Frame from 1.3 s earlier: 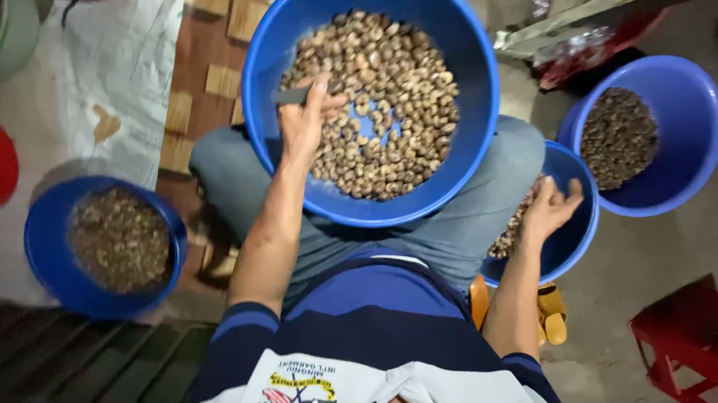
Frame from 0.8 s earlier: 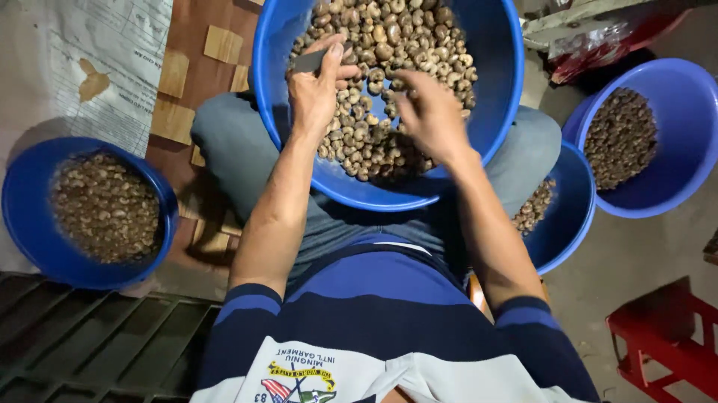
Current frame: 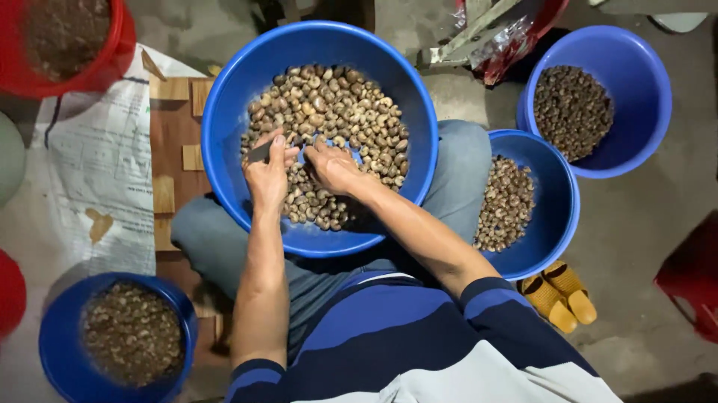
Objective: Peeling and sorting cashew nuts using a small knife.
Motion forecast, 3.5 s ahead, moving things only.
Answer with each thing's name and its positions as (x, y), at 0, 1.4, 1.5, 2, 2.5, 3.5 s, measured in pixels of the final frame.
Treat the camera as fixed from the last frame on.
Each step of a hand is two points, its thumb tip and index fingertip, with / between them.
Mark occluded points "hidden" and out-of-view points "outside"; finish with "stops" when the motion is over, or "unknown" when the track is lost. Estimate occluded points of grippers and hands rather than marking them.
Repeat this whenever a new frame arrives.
small dark knife: (265, 151) (274, 158) (270, 158) (266, 158) (277, 154) (253, 166)
left hand: (280, 139)/(281, 131) (291, 144)/(296, 135) (294, 145)/(299, 137) (289, 145)/(294, 134) (297, 145)/(303, 136) (267, 145)/(275, 134)
right hand: (314, 169)/(308, 156) (311, 142)/(303, 130) (310, 142)/(302, 130) (309, 147)/(301, 128) (311, 147)/(305, 137) (533, 148)/(531, 146)

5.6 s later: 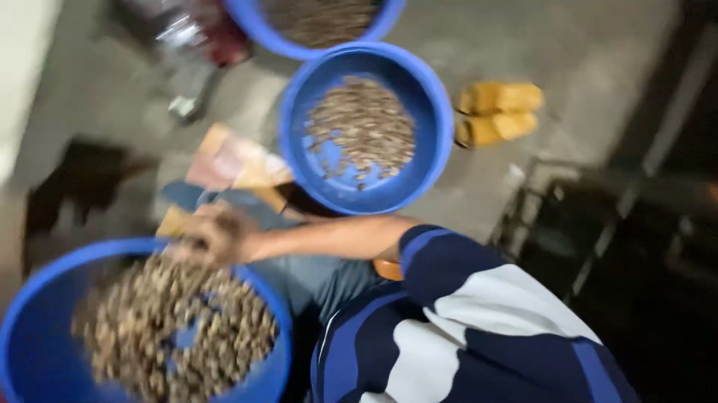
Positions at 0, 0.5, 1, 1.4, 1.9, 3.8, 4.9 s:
large blue basin of cashews: hidden (48, 401) outside (99, 388) outside stops
right hand: (181, 254)/(181, 234) (156, 188)/(156, 176) (146, 158)/(162, 151) (134, 218)/(138, 194) (113, 255)/(130, 242) (138, 289)/(99, 270) (11, 346)/(16, 347)

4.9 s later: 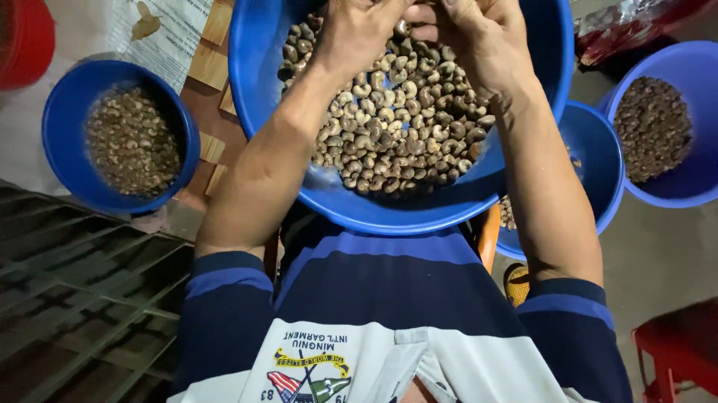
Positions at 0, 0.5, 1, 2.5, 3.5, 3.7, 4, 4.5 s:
small dark knife: hidden hidden (400, 3) outside outside outside outside outside
left hand: outside/(407, 3) outside (435, 11)/outside outside outside outside outside outside
right hand: outside outside (430, 13)/outside (470, 12)/outside (623, 116)/(645, 104) (594, 23)/outside (403, 96)/(401, 53) (402, 97)/(398, 68)

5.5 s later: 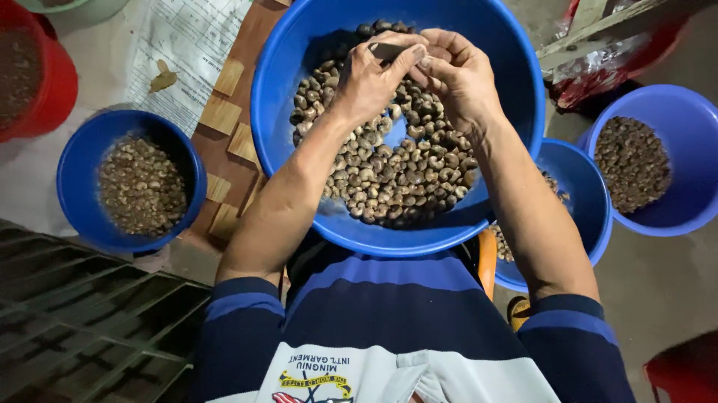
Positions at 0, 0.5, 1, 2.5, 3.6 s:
small dark knife: (390, 50) (376, 47) (377, 43) (359, 33) (363, 39)
left hand: (418, 51)/(420, 41) (409, 45)/(417, 38) (411, 43)/(418, 32) (392, 23)/(394, 16) (398, 36)/(406, 27)
right hand: (423, 57)/(422, 37) (417, 54)/(431, 19) (419, 51)/(429, 16) (408, 91)/(391, 56) (413, 40)/(401, 29)

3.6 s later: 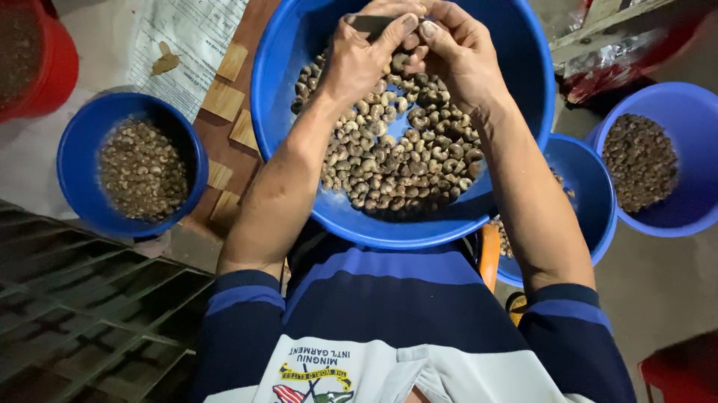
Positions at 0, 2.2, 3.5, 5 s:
small dark knife: (374, 23) hidden (358, 18) (371, 20)
cashew nut: hidden hidden (415, 30) (428, 12)
right hand: (426, 26)/(414, 13) (557, 163)/(552, 166) (421, 42)/(419, 30) (433, 27)/(428, 6)

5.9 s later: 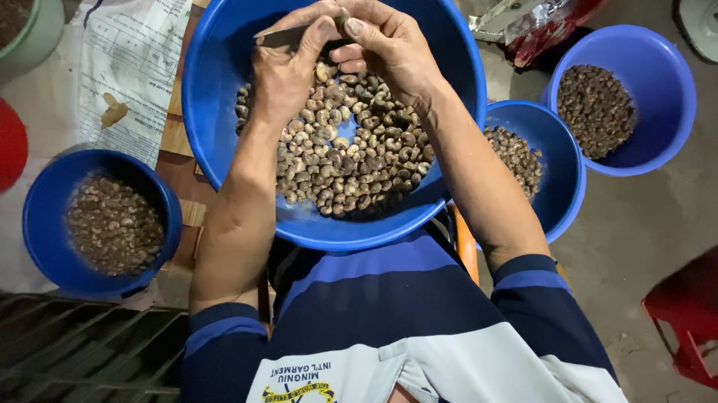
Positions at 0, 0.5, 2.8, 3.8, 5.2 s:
small dark knife: (285, 37) (285, 38) hidden (276, 44) (262, 41)
right hand: (354, 24)/(339, 9) (352, 26)/(339, 13) (522, 51)/(524, 35) (327, 43)/(327, 17) (316, 43)/(321, 9)

